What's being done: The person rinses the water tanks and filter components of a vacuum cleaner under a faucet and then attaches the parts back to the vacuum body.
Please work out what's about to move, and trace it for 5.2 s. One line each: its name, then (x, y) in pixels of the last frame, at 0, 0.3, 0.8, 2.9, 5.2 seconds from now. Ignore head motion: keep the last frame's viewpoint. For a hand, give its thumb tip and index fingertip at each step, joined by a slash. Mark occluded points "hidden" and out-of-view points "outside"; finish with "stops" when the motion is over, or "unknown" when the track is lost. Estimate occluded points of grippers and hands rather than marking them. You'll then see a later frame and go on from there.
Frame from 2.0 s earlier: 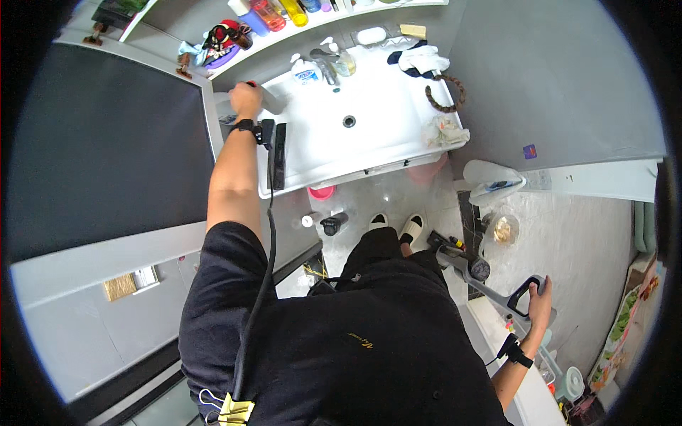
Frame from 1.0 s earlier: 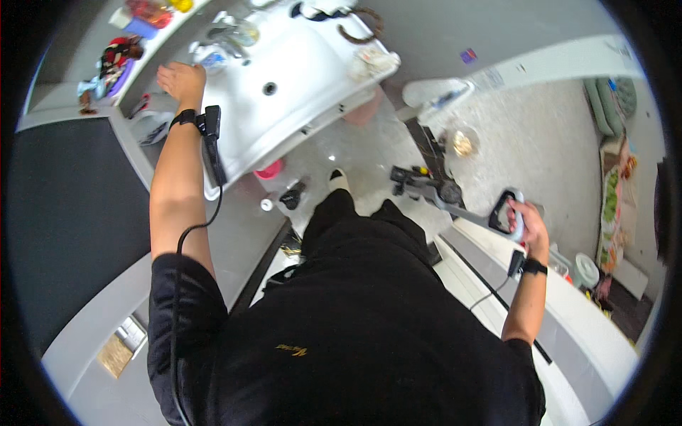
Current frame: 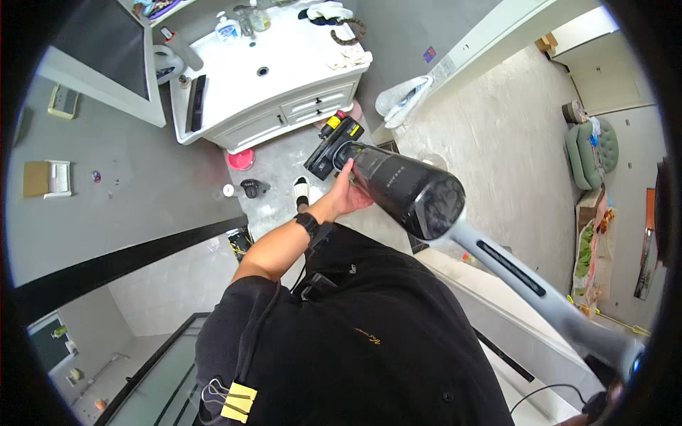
black and silver stick vacuum cleaner: (405, 192) (438, 191) (334, 69) (303, 66) (281, 33)
left hand: (352, 158)/(376, 182) (345, 131)/(380, 163) (288, 40)/(308, 66) (262, 64)/(272, 79) (262, 52)/(280, 67)
right hand: (591, 375)/(608, 355) (548, 392)/(565, 378) (531, 341)/(546, 329) unknown

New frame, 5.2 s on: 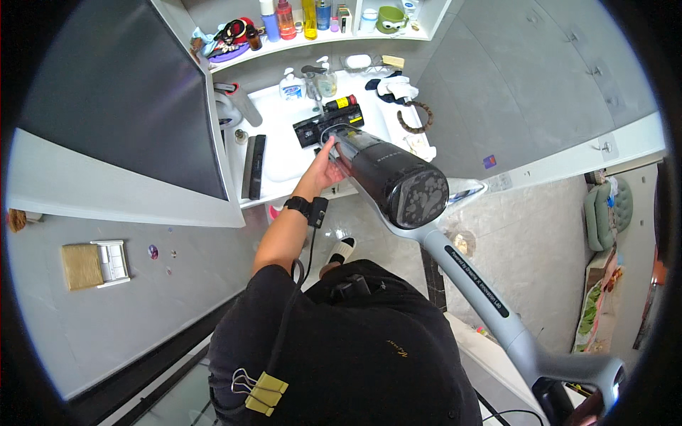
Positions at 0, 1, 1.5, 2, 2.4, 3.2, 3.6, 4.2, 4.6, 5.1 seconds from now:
black and silver stick vacuum cleaner: (390, 177) (404, 177) (411, 177) (406, 195) (389, 205) (390, 202) (394, 205) (391, 207) stops
left hand: (334, 136)/(349, 154) (352, 138)/(384, 140) (359, 135)/(394, 134) (359, 135)/(395, 138) (347, 143)/(377, 152) (351, 145)/(364, 169) (359, 147)/(366, 171) (358, 156)/(362, 178) (361, 158)/(361, 179) (361, 162)/(361, 181)

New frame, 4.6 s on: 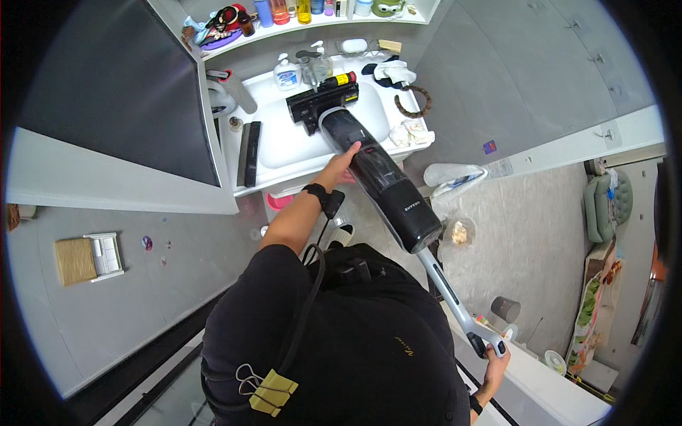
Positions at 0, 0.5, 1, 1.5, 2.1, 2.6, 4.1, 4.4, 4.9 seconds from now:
right hand: (489, 347)/(489, 346) (478, 341)/(479, 340) (474, 336)/(474, 337) (472, 338)/(472, 338) (471, 337)/(471, 337) (469, 338)/(469, 338) (465, 340)/(466, 339) stops

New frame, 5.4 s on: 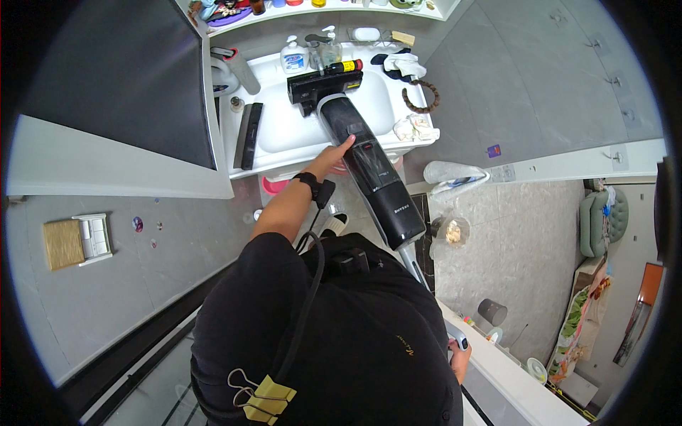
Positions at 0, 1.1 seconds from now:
left hand: (351, 137)/(351, 158) (307, 55)/(322, 39)

